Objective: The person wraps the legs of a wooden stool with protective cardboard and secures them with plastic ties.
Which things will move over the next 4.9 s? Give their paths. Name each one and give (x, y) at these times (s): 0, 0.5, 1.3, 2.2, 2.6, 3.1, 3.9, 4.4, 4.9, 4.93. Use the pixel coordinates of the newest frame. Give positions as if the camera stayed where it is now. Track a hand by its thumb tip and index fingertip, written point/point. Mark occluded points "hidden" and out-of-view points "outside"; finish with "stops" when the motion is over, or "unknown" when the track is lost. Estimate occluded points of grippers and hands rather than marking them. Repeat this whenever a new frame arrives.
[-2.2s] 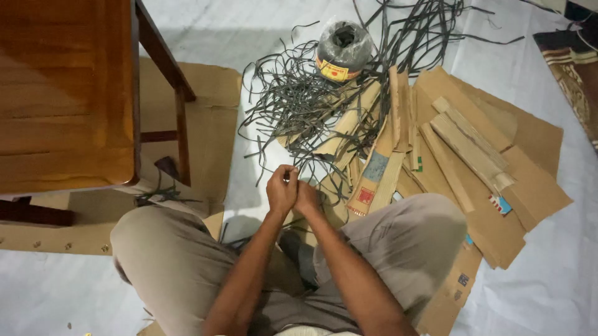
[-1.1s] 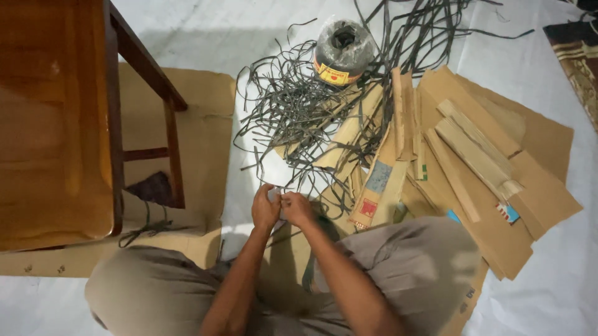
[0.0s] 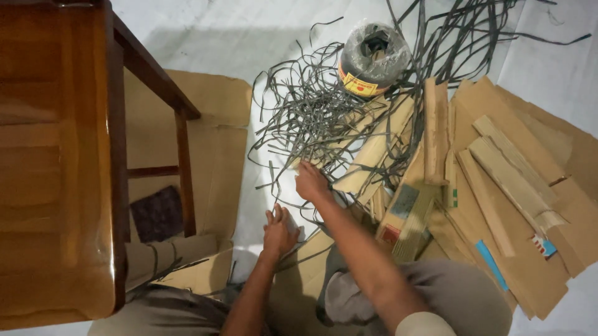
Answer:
black plastic tie strip: hidden (299, 190) (296, 199) (280, 195) (294, 207) (286, 205) (291, 212) (295, 218) (302, 217) (302, 218)
left hand: (300, 230)/(283, 208) (295, 232)/(283, 212) (272, 191)/(280, 185) (225, 199)/(234, 196) (270, 210)/(247, 202) (275, 228)/(272, 221) (283, 207)/(289, 207) (288, 215)/(291, 216) (298, 213)/(285, 197) (296, 212)/(286, 197)
right hand: (297, 177)/(300, 163) (305, 194)/(305, 191) (309, 202)/(306, 206) (319, 189)/(322, 200) (315, 194)/(316, 187) (303, 183)/(305, 175) (295, 216)/(296, 210) (351, 168)/(353, 160) (322, 189)/(318, 178) (318, 193)/(314, 182)

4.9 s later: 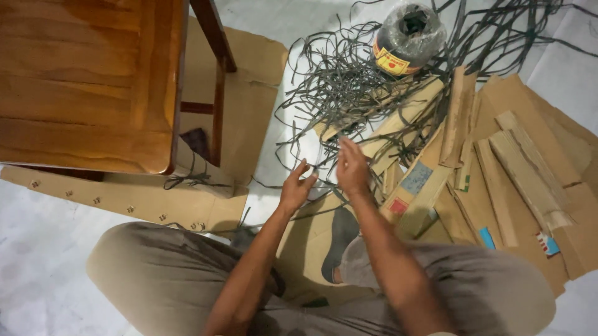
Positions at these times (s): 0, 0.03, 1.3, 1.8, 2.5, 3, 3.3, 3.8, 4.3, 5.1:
black plastic tie strip: (318, 180) (318, 180) (320, 200) hidden hidden hidden hidden hidden hidden hidden
black plastic tie strip: hidden hidden hidden (342, 144) (302, 170) (287, 174) (291, 179) (245, 195) (229, 208) (195, 176)
left hand: (315, 175)/(305, 160) (314, 174)/(306, 160) (310, 204)/(300, 198) (314, 214)/(305, 195) (295, 172)/(297, 170) (284, 169)/(292, 173) (277, 178)/(280, 179) (240, 199)/(243, 197) (215, 214)/(215, 216) (160, 192)/(153, 163)
right hand: (343, 152)/(340, 142) (338, 155)/(335, 145) (348, 187)/(356, 190) (340, 145)/(343, 141) (311, 161)/(313, 154) (286, 182)/(280, 179) (295, 157)/(291, 152) (237, 182)/(237, 179) (236, 201)/(243, 198) (209, 163)/(207, 164)

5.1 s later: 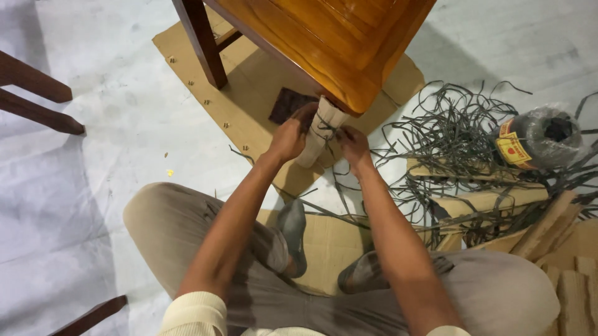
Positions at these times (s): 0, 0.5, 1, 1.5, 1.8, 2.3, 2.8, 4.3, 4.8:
black plastic tie strip: (327, 136) (328, 139) (327, 150) (327, 165) (326, 166) (329, 166) (323, 163) (318, 158) (319, 159)
left hand: (301, 130)/(316, 105) (304, 132)/(313, 122) (303, 149)/(299, 149) (314, 158)/(316, 160) (314, 157)/(313, 155) (316, 156)/(316, 160) (316, 156)/(319, 159) (320, 162)/(321, 165) (316, 166)/(315, 161)
right hand: (339, 133)/(335, 132) (337, 133)/(332, 136) (345, 147)/(344, 150) (339, 159)/(338, 161) (338, 160)/(336, 162) (348, 156)/(348, 158) (331, 162)/(328, 165) (319, 157)/(321, 153) (324, 158)/(324, 154)

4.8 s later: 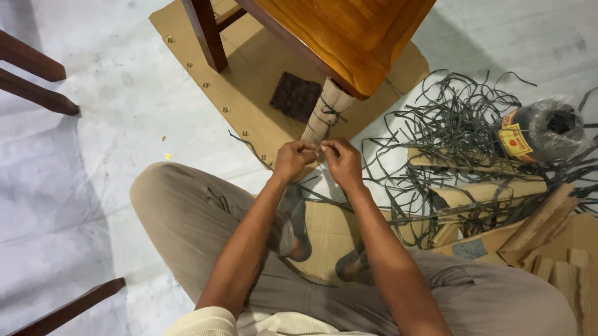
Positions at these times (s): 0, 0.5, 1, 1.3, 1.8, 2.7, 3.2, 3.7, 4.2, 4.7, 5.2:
black plastic tie strip: (319, 147) (317, 146) (318, 141) (316, 143) (315, 142) (319, 144) (319, 138) (321, 137) (322, 139) (323, 134) (321, 140)
left hand: (315, 155)/(315, 150) (314, 152)/(312, 150) (311, 140)/(316, 142) (309, 141)/(311, 144) (310, 142)/(313, 142) (311, 148)/(308, 145) (305, 141)/(303, 142) (309, 150)/(311, 142) (312, 151)/(317, 145) (306, 140)/(308, 132) (310, 152)/(314, 145)
right hand: (324, 146)/(324, 143) (323, 149)/(321, 143) (322, 147)/(322, 145) (319, 146)/(322, 142) (322, 147)/(320, 142) (328, 148)/(331, 142) (336, 140)/(337, 138) (338, 141)/(339, 138) (334, 145)/(329, 140) (339, 136)/(337, 130) (329, 149)/(327, 145)

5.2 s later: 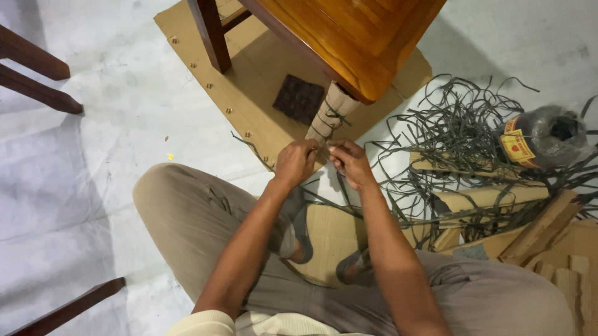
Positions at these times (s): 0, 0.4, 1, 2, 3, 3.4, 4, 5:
left hand: (313, 152)/(317, 146) (318, 152)/(319, 150) (310, 135)/(313, 136) (316, 141)/(316, 138) (317, 139)/(316, 138) (318, 143)/(317, 140) (317, 142)/(318, 140) (313, 134)/(311, 131)

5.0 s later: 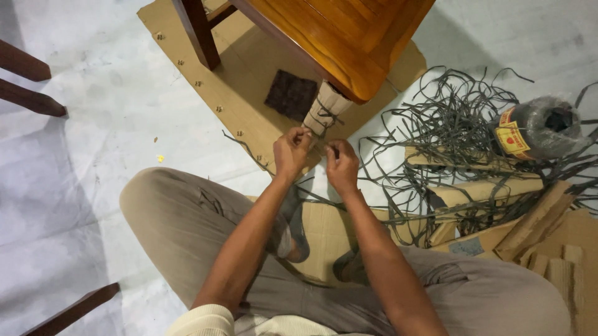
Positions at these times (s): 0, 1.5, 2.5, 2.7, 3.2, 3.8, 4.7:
black plastic tie strip: hidden hidden (403, 139) (409, 137) (365, 171) (334, 168) (332, 154)
left hand: (308, 133)/(306, 131) (354, 183)/(352, 177) (349, 183)/(349, 178) (350, 181)/(349, 175) (349, 170)/(351, 166) (330, 163)/(330, 164) (306, 148)/(299, 141)
right hand: (328, 147)/(331, 145) (379, 168)/(383, 164) (392, 150)/(396, 139) (395, 152)/(398, 143) (380, 153)/(384, 152) (338, 174)/(335, 172) (350, 148)/(351, 141)

